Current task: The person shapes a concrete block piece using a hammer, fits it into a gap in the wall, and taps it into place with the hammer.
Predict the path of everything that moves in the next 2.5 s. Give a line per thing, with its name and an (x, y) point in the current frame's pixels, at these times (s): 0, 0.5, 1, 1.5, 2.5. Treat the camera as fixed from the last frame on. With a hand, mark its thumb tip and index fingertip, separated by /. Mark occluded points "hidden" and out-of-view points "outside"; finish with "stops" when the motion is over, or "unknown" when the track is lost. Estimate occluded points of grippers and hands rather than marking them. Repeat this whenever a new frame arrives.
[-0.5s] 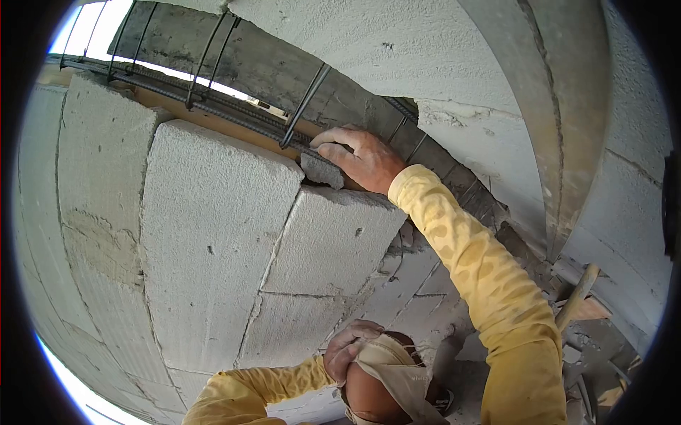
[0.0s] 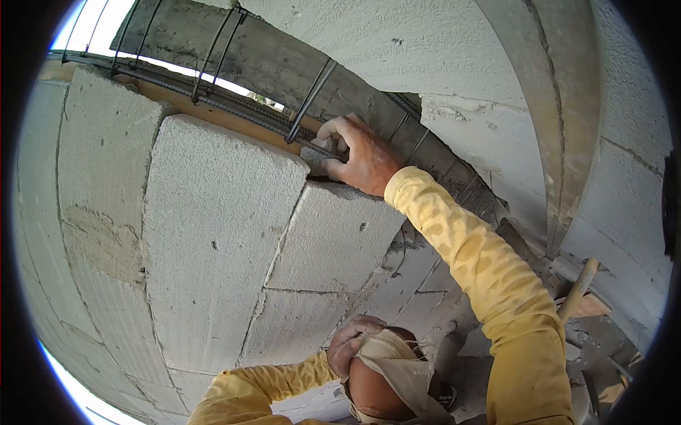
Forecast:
left hand: (357, 344)/(379, 332) (356, 342)/(379, 331) (354, 344)/(377, 332) (354, 345)/(378, 334) (339, 349)/(363, 338)
right hand: (330, 161)/(325, 137) (321, 173)/(318, 141) (319, 171)/(317, 141) (317, 171)/(320, 141) (318, 175)/(329, 156)

